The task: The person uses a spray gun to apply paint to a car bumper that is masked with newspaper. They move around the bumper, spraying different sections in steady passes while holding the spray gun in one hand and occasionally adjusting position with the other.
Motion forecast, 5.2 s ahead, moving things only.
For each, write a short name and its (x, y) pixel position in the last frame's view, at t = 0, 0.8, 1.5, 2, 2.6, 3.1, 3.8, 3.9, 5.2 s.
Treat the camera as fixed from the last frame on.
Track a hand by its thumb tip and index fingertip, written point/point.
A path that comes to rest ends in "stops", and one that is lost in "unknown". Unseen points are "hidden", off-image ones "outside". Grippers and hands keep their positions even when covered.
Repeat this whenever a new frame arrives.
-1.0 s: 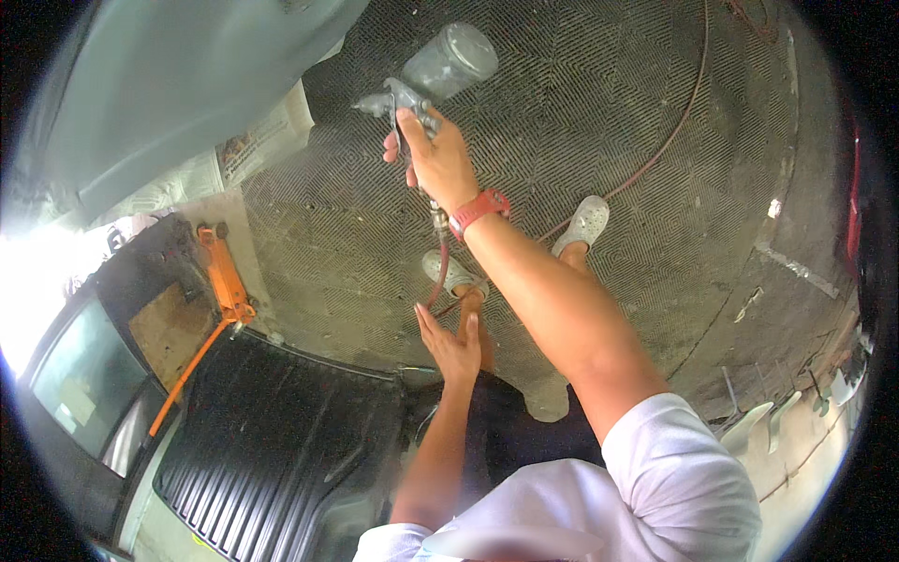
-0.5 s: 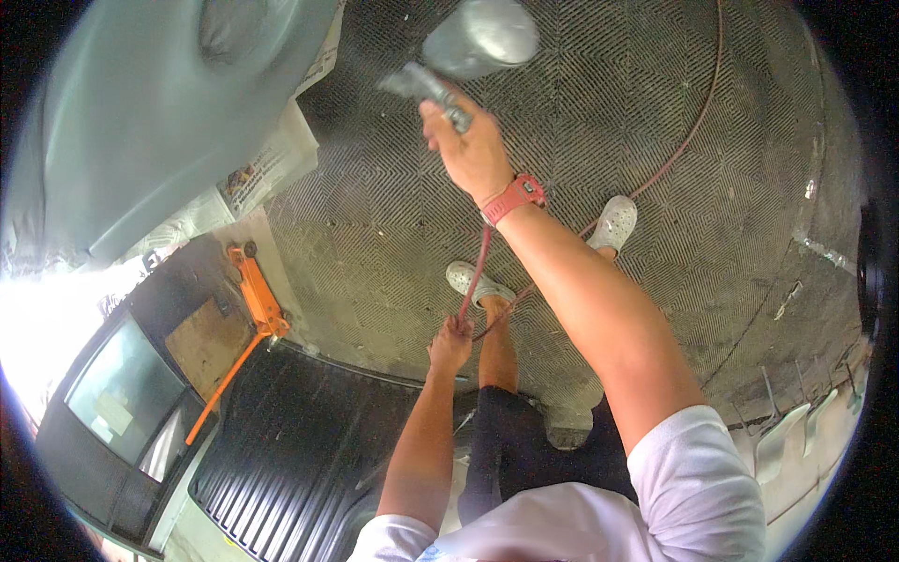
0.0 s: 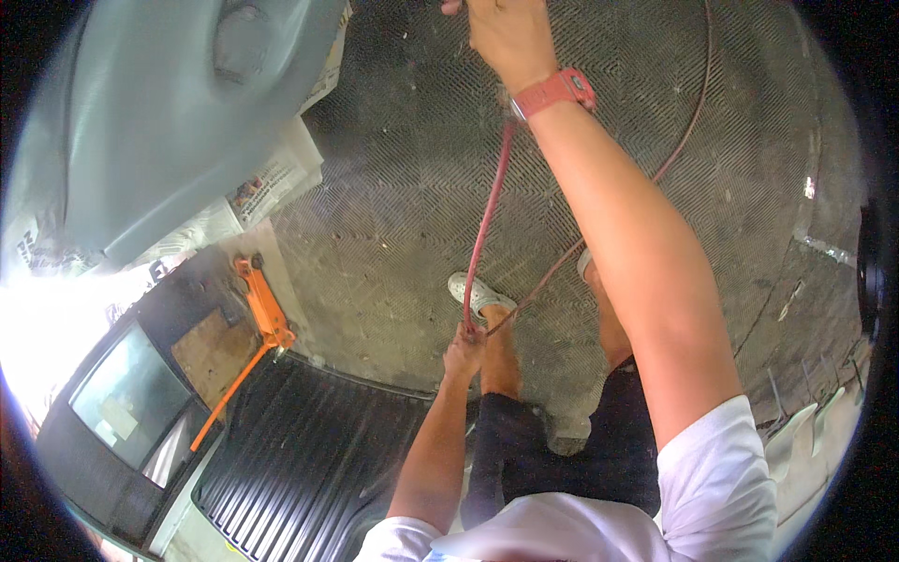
gray paint spray gun with cup: (430, 56) outside hidden hidden hidden hidden outside outside hidden
red air hose: (482, 239) (506, 306) (553, 250) (565, 169) (546, 36) outside (624, 120) (623, 122) outside
left hand: (481, 328)/(471, 330) (438, 331)/(434, 332) (522, 334)/(509, 330) (527, 314)/(512, 314) (534, 237)/(507, 249) (647, 78)/(623, 115) (637, 222)/(627, 257) (631, 223)/(618, 257) outside
right hand: outside (376, 28)/(362, 11) unknown

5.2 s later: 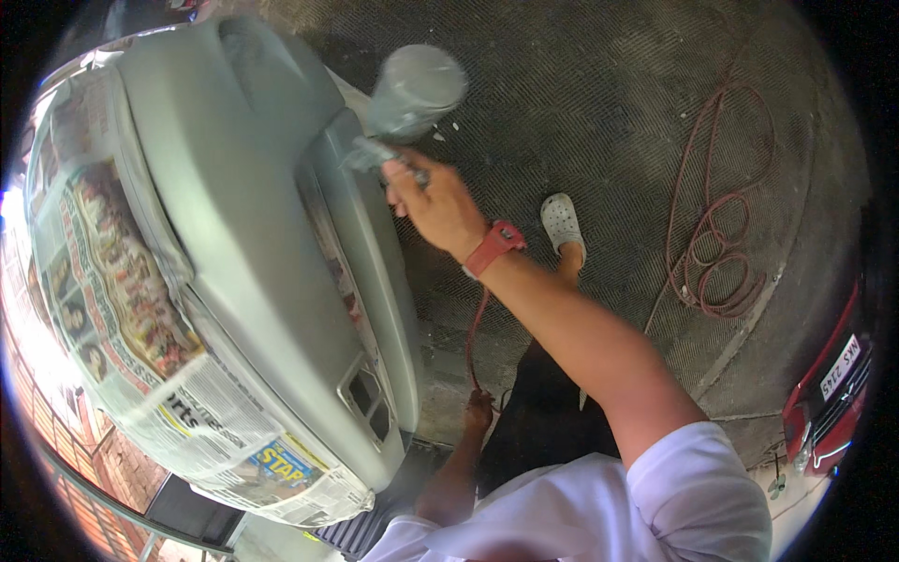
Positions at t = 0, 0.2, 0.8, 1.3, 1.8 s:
gray paint spray gun with cup: (399, 124) (423, 87) outside outside hidden
red air hose: (473, 337) (506, 322) (579, 261) (582, 238) hidden
left hand: (487, 390)/(486, 392) (500, 385)/(497, 383) (555, 330)/(546, 329) (563, 313)/(556, 309) outside
right hand: (382, 169)/(383, 164) (411, 103)/(413, 121) (363, 19)/(364, 30) outside unknown

